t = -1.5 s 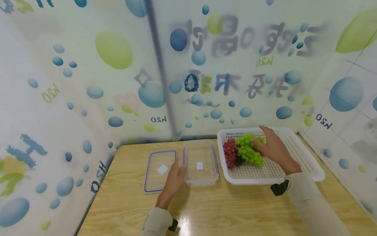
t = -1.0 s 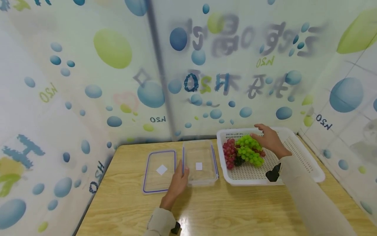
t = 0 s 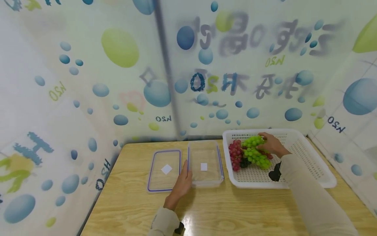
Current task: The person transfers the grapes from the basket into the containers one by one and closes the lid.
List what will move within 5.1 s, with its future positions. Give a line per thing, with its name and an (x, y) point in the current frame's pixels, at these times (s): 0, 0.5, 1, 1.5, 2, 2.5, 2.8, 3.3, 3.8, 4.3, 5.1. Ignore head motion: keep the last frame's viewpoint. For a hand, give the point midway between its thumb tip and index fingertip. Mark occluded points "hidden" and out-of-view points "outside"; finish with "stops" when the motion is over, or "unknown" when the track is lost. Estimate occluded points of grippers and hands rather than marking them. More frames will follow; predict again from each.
green grape bunch: (254, 142) (254, 142) (254, 141) (254, 139) (256, 134) (246, 128) (237, 128) (225, 128) (212, 131) (206, 136) (201, 143)
right hand: (254, 141) (255, 140) (255, 140) (256, 137) (257, 132) (248, 126) (241, 126) (227, 126) (214, 129) (207, 133) (202, 141)

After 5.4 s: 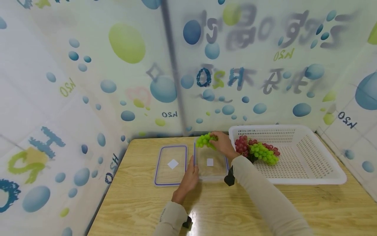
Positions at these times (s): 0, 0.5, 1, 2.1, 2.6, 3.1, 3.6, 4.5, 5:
green grape bunch: (206, 140) (205, 143) (205, 145) (207, 147) stops
right hand: (206, 139) (206, 141) (207, 143) (208, 141) (210, 137) (219, 128) (237, 130) (254, 140) (254, 147)

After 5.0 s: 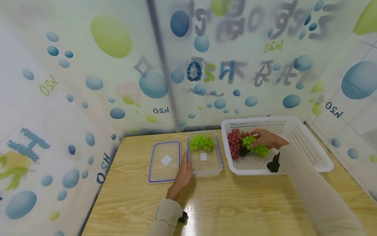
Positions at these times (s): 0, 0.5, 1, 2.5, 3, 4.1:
green grape bunch: (256, 146) (255, 145) (254, 145) (252, 137) (249, 134) (232, 127)
right hand: (246, 141) (246, 141) (247, 141) (247, 131) (244, 127) (227, 120)

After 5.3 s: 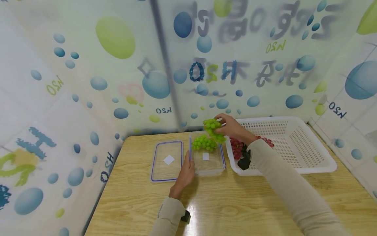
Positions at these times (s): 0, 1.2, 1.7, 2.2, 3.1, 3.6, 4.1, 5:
green grape bunch: (214, 130) (206, 145) (203, 149) (203, 152) (206, 153) stops
right hand: (210, 125) (202, 141) (200, 147) (203, 146) (214, 130) (231, 125) (246, 125) (247, 130)

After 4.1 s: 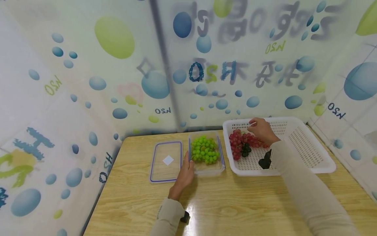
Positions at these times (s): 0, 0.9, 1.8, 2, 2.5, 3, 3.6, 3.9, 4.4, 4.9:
long red grape bunch: (255, 141) (255, 141) (253, 140) (253, 139) (252, 139) (253, 140) (254, 139) (254, 138) (252, 133) (245, 126)
right hand: (245, 126) (247, 130) (246, 139) (246, 140) (247, 142) (248, 143) (250, 139) (250, 137) (249, 130) (241, 123)

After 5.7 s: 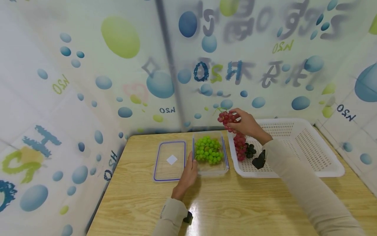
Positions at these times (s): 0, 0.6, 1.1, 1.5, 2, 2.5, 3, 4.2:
long red grape bunch: (230, 122) (221, 126) (216, 130) (212, 135) (210, 143) (209, 150) (209, 155) (208, 162)
right hand: (226, 118) (217, 122) (211, 126) (207, 131) (204, 139) (203, 146) (203, 152) (203, 161)

